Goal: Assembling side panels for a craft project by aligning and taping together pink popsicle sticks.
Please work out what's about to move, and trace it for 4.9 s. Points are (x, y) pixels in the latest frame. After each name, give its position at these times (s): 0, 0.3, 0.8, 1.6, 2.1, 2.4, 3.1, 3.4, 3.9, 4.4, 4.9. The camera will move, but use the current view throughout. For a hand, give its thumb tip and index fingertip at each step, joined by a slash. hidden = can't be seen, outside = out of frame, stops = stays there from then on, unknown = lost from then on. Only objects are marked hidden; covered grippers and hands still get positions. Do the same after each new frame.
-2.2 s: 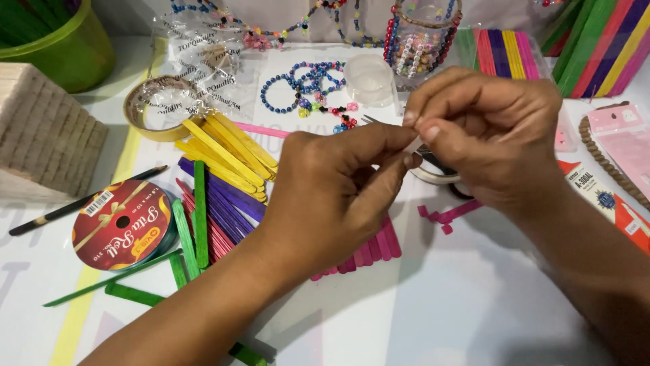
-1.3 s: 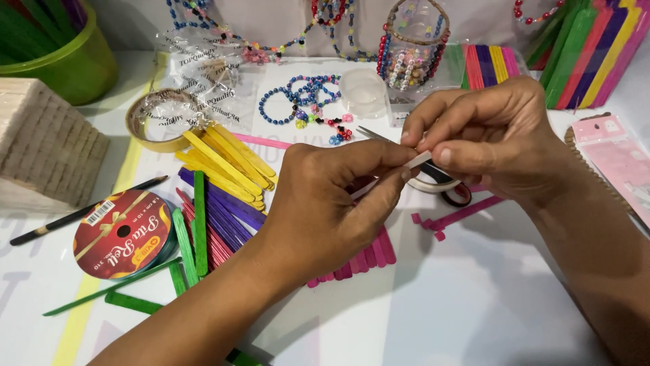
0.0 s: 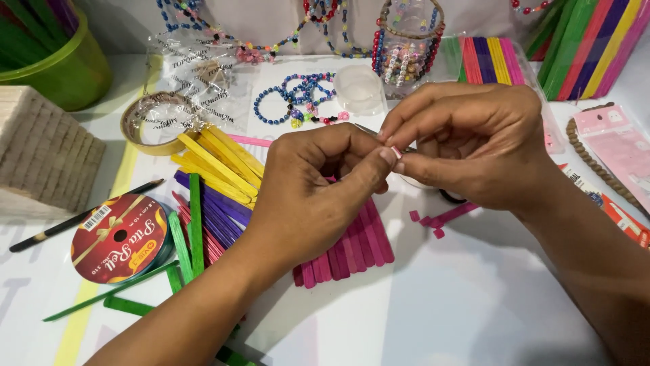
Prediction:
trimmed pink popsicle stick: (394, 154) hidden hidden hidden hidden hidden hidden hidden (394, 141) (390, 144) (384, 141)
left hand: (394, 153)/(388, 177) (378, 167)/(370, 191) (377, 167)/(388, 172) (398, 167)/(391, 188) (397, 172)/(387, 183) (398, 172)/(392, 181) (396, 167)/(384, 181) (393, 166)/(385, 176) (388, 155)/(399, 136) (391, 162)/(384, 134) (368, 144)/(373, 129)
right hand: (385, 159)/(393, 145) (384, 170)/(389, 151) (397, 173)/(398, 142) (404, 166)/(408, 157) (398, 162)/(404, 167) (405, 158)/(401, 165) (396, 159)/(401, 165) (398, 151)/(397, 160) (387, 140)/(401, 132) (390, 148)/(405, 125) (394, 153)/(394, 133)

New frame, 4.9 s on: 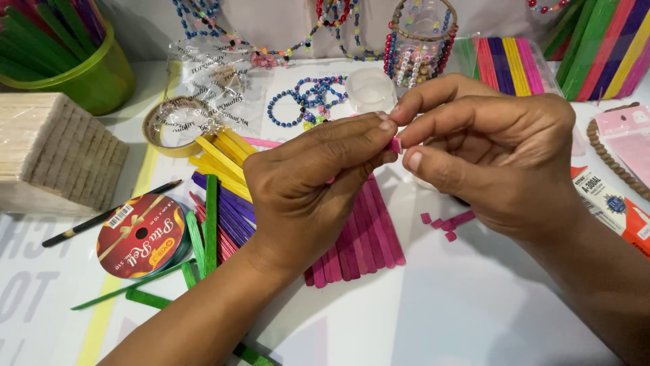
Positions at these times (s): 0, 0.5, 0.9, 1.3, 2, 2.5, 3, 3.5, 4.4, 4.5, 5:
trimmed pink popsicle stick: (394, 145) (398, 152) (405, 155) (409, 155) (400, 165) (407, 161) (401, 159) (328, 95) (286, 60) (303, 73) (344, 108)
white tape backing strip: (408, 147) (411, 150) (414, 153) (417, 153) (410, 145) (414, 158) (406, 153) (393, 130) (416, 142) (393, 152) (391, 172)
left hand: (379, 148)/(383, 134) (384, 151)/(391, 141) (388, 160)/(397, 145) (394, 167)/(401, 150) (395, 159)/(402, 131) (397, 161)/(400, 145) (387, 156)/(383, 135) (305, 92)/(309, 69) (233, 37)/(243, 25) (258, 47)/(267, 34) (311, 82)/(319, 69)
right hand: (404, 157)/(405, 137) (411, 160)/(410, 156) (408, 156)/(409, 161) (414, 151)/(412, 155) (399, 145)/(409, 147) (414, 145)/(415, 153) (415, 153)/(413, 156) (419, 146)/(417, 149) (422, 150)/(422, 151) (400, 150)/(393, 151) (402, 144)/(408, 141)

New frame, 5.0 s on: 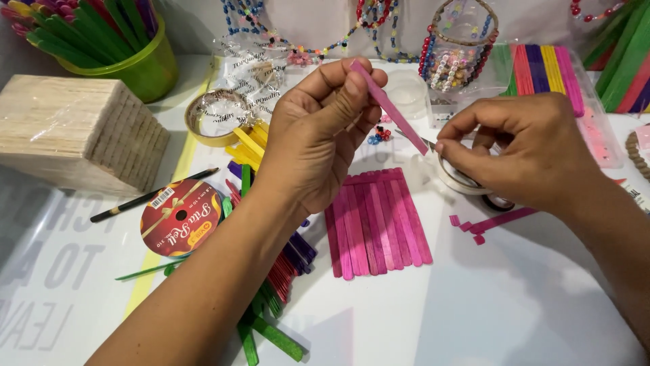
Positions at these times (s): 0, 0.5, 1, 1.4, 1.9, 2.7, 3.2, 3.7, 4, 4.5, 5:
trimmed pink popsicle stick: (390, 108) (391, 107) (418, 92) (426, 129) (408, 174) (395, 216) (403, 227) (390, 257) (389, 263) (384, 254) (382, 257)
left hand: (362, 81)/(368, 69) (357, 75)/(364, 69) (358, 63)/(361, 59) (379, 112)/(386, 63) (362, 174)/(346, 169) (348, 206)/(318, 231) (352, 228)/(361, 220) (332, 210)/(352, 204) (350, 216)/(361, 221) (356, 228)/(352, 231) (360, 233)/(343, 233)
right hand: (440, 146)/(446, 143) (424, 151)/(450, 161) (477, 115)/(481, 127) (481, 130)/(473, 132) (454, 171)/(452, 181) (446, 222)/(439, 221) (451, 235)/(443, 224) (468, 274)/(426, 251) (459, 265)/(426, 254) (442, 257)/(420, 247) (443, 263)/(417, 250)

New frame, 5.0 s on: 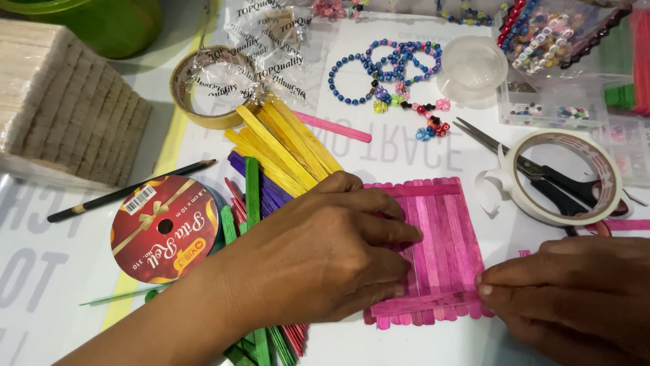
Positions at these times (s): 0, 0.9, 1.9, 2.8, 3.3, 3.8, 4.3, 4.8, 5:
trimmed pink popsicle stick: (426, 302) (443, 364) (427, 346) (420, 348) (419, 353) (414, 353) (412, 354) (433, 359) (492, 320)
left hand: (408, 281)/(380, 274) (408, 282)/(379, 279) (402, 287)/(386, 276) (397, 283)/(380, 280) (400, 285)/(382, 281) (404, 285)/(378, 283) (394, 296)/(389, 281) (392, 293)/(382, 284) (405, 301)/(374, 286)
right hand: (515, 326)/(479, 304) (492, 349)/(468, 331) (438, 336)/(413, 321) (418, 310)/(390, 307) (455, 318)/(413, 316) (464, 309)/(413, 315) (462, 312)/(395, 309) (482, 334)/(416, 310) (533, 313)/(495, 306)

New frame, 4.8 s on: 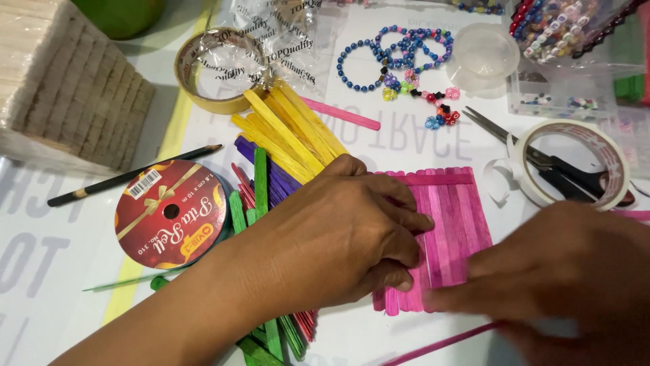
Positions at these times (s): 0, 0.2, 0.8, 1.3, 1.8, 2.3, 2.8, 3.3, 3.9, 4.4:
trimmed pink popsicle stick: (443, 344) (502, 306) (473, 285) (437, 291) (429, 289) (428, 294) stops
left hand: (402, 280)/(392, 271) (416, 287)/(385, 273) (378, 257)/(373, 271) (387, 260)/(397, 271) (388, 262)/(388, 275) (385, 261)/(385, 276) (385, 263)/(387, 279) (397, 287)/(383, 279) (405, 289)/(398, 279) (405, 291)/(410, 274)
right hand: (493, 320)/(426, 297) (542, 299)/(506, 293) (519, 294)/(508, 289) (494, 286)/(477, 291) (483, 285)/(468, 296) (482, 290)/(468, 302) (480, 286)/(466, 300) (481, 288)/(466, 298) (480, 297)/(473, 308) (482, 293)/(490, 301)

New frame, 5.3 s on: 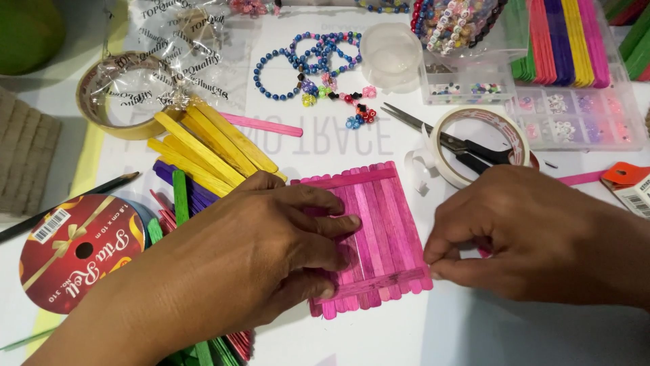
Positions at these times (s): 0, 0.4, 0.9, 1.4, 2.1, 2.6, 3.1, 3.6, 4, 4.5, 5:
trimmed pink popsicle stick: (374, 284) (376, 285) (375, 284) (373, 284) (377, 280) (374, 290) (368, 285) (368, 285) (369, 286) (376, 308) (446, 152)
pink popsicle stick panel: (359, 238) (359, 238) (359, 238) (359, 238) (359, 238) (359, 238) (359, 238) (359, 238) (359, 241) (369, 235) (369, 159)
left hand: (336, 284)/(338, 273) (333, 286)/(345, 271) (332, 287)/(348, 275) (334, 286)/(343, 279) (369, 289)/(341, 285) (318, 290)/(368, 307) (333, 302)/(312, 223) (333, 298)/(303, 226) (340, 275)/(301, 176) (331, 223)/(292, 177) (291, 153)/(300, 159)
right hand: (439, 262)/(447, 278) (436, 268)/(457, 285) (434, 267)/(445, 279) (428, 271)/(446, 284) (436, 253)/(474, 231) (432, 202)/(455, 216) (394, 275)/(448, 266) (400, 280)/(426, 252) (412, 252)/(395, 162) (458, 139)/(446, 92) (429, 183)/(406, 141)

